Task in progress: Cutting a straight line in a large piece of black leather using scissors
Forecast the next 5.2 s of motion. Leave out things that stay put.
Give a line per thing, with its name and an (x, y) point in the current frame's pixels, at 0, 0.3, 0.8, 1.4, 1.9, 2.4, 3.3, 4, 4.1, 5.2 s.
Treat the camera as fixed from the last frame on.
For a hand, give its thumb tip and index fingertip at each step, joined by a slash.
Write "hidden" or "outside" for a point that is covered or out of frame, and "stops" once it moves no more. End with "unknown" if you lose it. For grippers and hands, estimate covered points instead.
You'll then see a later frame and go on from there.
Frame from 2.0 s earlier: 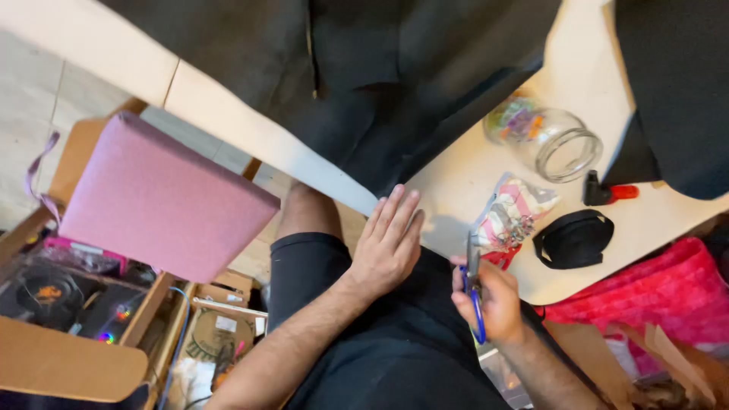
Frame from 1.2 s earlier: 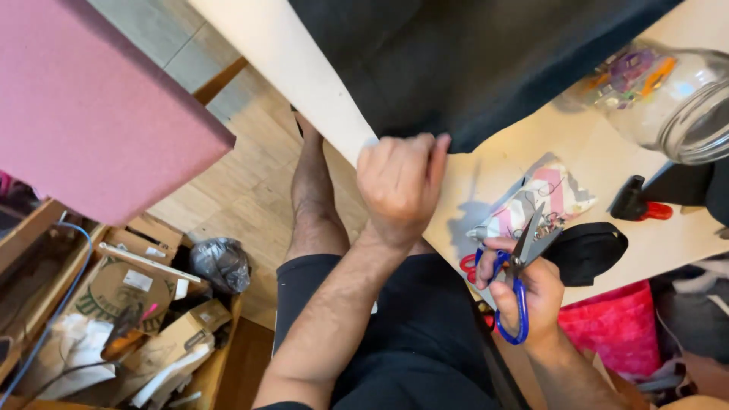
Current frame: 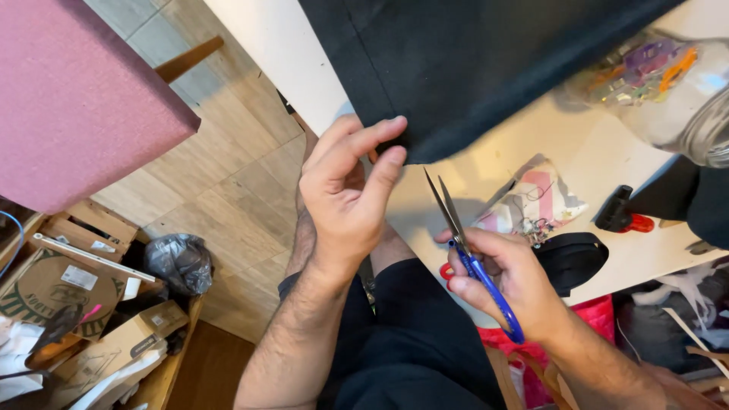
blue-handled scissors: (467, 253) (457, 230) (443, 219) (437, 211) (438, 207) (438, 206) (439, 210) (440, 208) (438, 207) (421, 182)
large black leather sheet: (467, 63) (473, 70) (466, 79) (458, 92) (458, 99) (455, 102) (451, 103) (453, 101) (452, 100) (431, 90)
left hand: (400, 145)/(397, 121) (416, 156)/(392, 115) (401, 156)/(382, 113) (401, 156)/(373, 108) (401, 157)/(377, 109) (400, 157)/(371, 109) (402, 162)/(372, 118) (381, 138)/(372, 123) (377, 140)/(370, 121) (372, 146)/(363, 119)
right hand: (447, 279)/(437, 245) (438, 258)/(428, 226) (421, 242)/(414, 211) (419, 232)/(412, 204) (418, 227)/(412, 210) (420, 224)/(417, 208) (420, 224)/(417, 212) (419, 223)/(417, 213) (419, 224)/(415, 214) (401, 202)/(412, 210)

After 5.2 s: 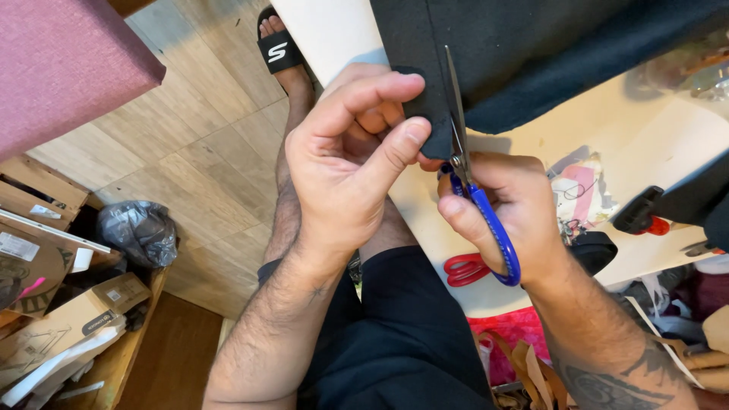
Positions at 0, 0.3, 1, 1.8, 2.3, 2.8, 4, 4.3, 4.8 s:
blue-handled scissors: (465, 173) (465, 174) (463, 172) (462, 174) (460, 173) (458, 148) (457, 149) (455, 123) (456, 129)
large black leather sheet: (524, 51) (527, 50) (526, 40) (530, 39) (536, 19) (533, 3) outside outside outside
left hand: (422, 123)/(416, 84) (424, 121)/(418, 85) (422, 122)/(416, 85) (423, 127)/(414, 87) (421, 127)/(415, 91) (419, 128)/(413, 92) (418, 129)/(410, 98) (416, 134)/(413, 104) (420, 136)/(413, 108)
right hand: (443, 197)/(444, 205) (442, 195)/(432, 186) (438, 198)/(441, 201) (435, 191)/(429, 182) (435, 191)/(430, 186) (430, 180)/(429, 177) (427, 173)/(451, 203) (429, 162)/(440, 167) (420, 154)/(450, 188)

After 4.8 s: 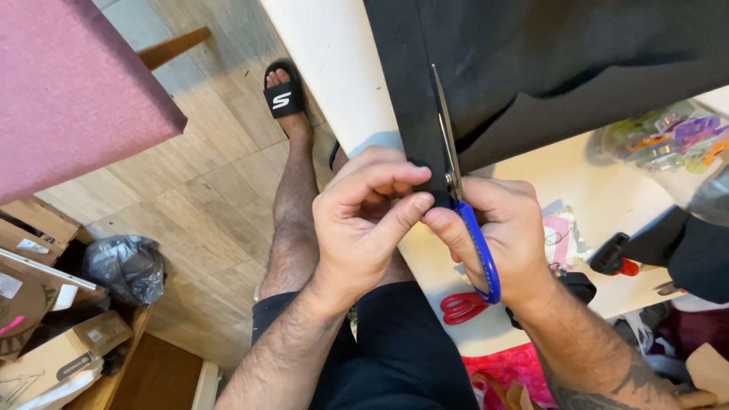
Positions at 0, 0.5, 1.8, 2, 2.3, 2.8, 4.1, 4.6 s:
blue-handled scissors: (457, 191) (462, 190) (453, 166) (453, 163) (452, 163) (441, 134) (434, 140) (434, 134)
large black leather sheet: (530, 68) (556, 28) (550, 8) outside outside outside outside outside
left hand: (428, 197)/(422, 175) (428, 196)/(375, 214) (423, 187)/(363, 219) (419, 181)/(355, 197) (398, 43)/(327, 47) (382, 38)/(300, 44) (379, 42)/(293, 53) (378, 44)/(293, 55)
right hand: (429, 212)/(452, 238) (436, 211)/(450, 232) (422, 167)/(444, 210) (425, 163)/(442, 210) (428, 175)/(457, 215) (414, 160)/(457, 186) (402, 151)/(432, 196) (406, 150)/(438, 198)

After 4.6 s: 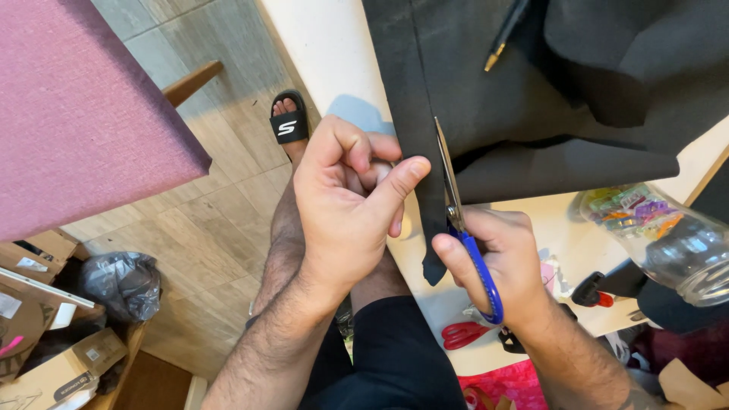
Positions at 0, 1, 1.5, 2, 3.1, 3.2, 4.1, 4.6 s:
blue-handled scissors: (457, 221) (459, 201) (456, 199) (455, 198) (452, 190) (450, 178) (443, 175) (440, 144)
large black leather sheet: (541, 97) (543, 90) (538, 84) (542, 79) (567, 22) (569, 7) (564, 1) outside
left hand: (420, 164)/(357, 172) (421, 169)/(356, 179) (422, 173)/(358, 179) (422, 175)/(357, 183) (397, 85)/(320, 92) (396, 86)/(318, 93) (395, 90)/(318, 96) (397, 94)/(317, 102)
right hand: (437, 237)/(458, 267) (439, 236)/(440, 229) (429, 220)/(434, 225) (427, 216)/(444, 239) (428, 220)/(441, 241) (423, 207)/(440, 229) (415, 190)/(442, 239) (407, 170)/(425, 201)

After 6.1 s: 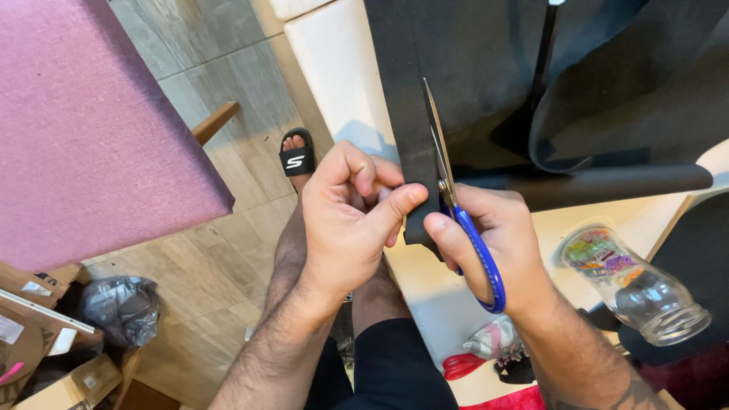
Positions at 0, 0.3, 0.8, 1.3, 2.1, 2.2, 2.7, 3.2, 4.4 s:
blue-handled scissors: (450, 199) (449, 201) (448, 183) (446, 182) (447, 180) (448, 175) (443, 158) (441, 160) (434, 112)
large black leather sheet: (547, 100) (548, 96) (569, 73) (581, 47) (597, 18) (601, 14) (589, 8) (591, 6) outside
left hand: (420, 191)/(361, 195) (420, 193)/(361, 196) (419, 193)/(363, 198) (420, 193)/(374, 201) (388, 54)/(333, 68) (390, 53)/(332, 70) (393, 59)/(333, 76) (391, 62)/(332, 82) (387, 63)/(329, 83)
right hand: (428, 216)/(436, 248) (427, 215)/(430, 241) (429, 202)/(442, 233) (421, 180)/(442, 233) (421, 185)/(443, 243) (420, 182)/(444, 237) (413, 166)/(438, 228) (413, 164)/(440, 222) (399, 131)/(424, 189)

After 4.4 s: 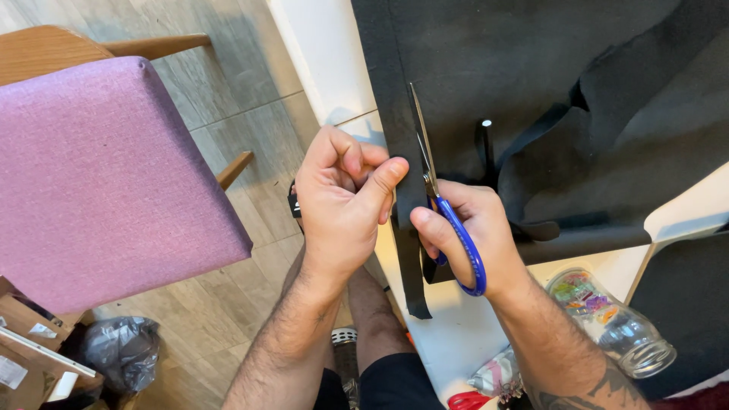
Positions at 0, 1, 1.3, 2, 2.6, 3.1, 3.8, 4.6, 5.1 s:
blue-handled scissors: (435, 191) (435, 194) (434, 187) (432, 175) (436, 183) (435, 175) (435, 158) stops
large black leather sheet: (535, 125) (537, 119) (541, 116) (549, 113) (608, 52) outside outside (533, 3) (533, 1)
left hand: (400, 157)/(357, 171) (404, 161)/(360, 176) (404, 161)/(361, 177) (406, 164)/(365, 179) (370, 79)/(369, 86) (381, 71)/(381, 124) (375, 53)/(370, 116) stops
right hand: (410, 206)/(429, 247) (412, 195)/(433, 244) (411, 196)/(433, 243) (406, 179)/(431, 232) (411, 183)/(435, 229) (416, 185)/(418, 204) (414, 166)/(428, 207) (412, 160)/(425, 203) (407, 157)/(426, 202)

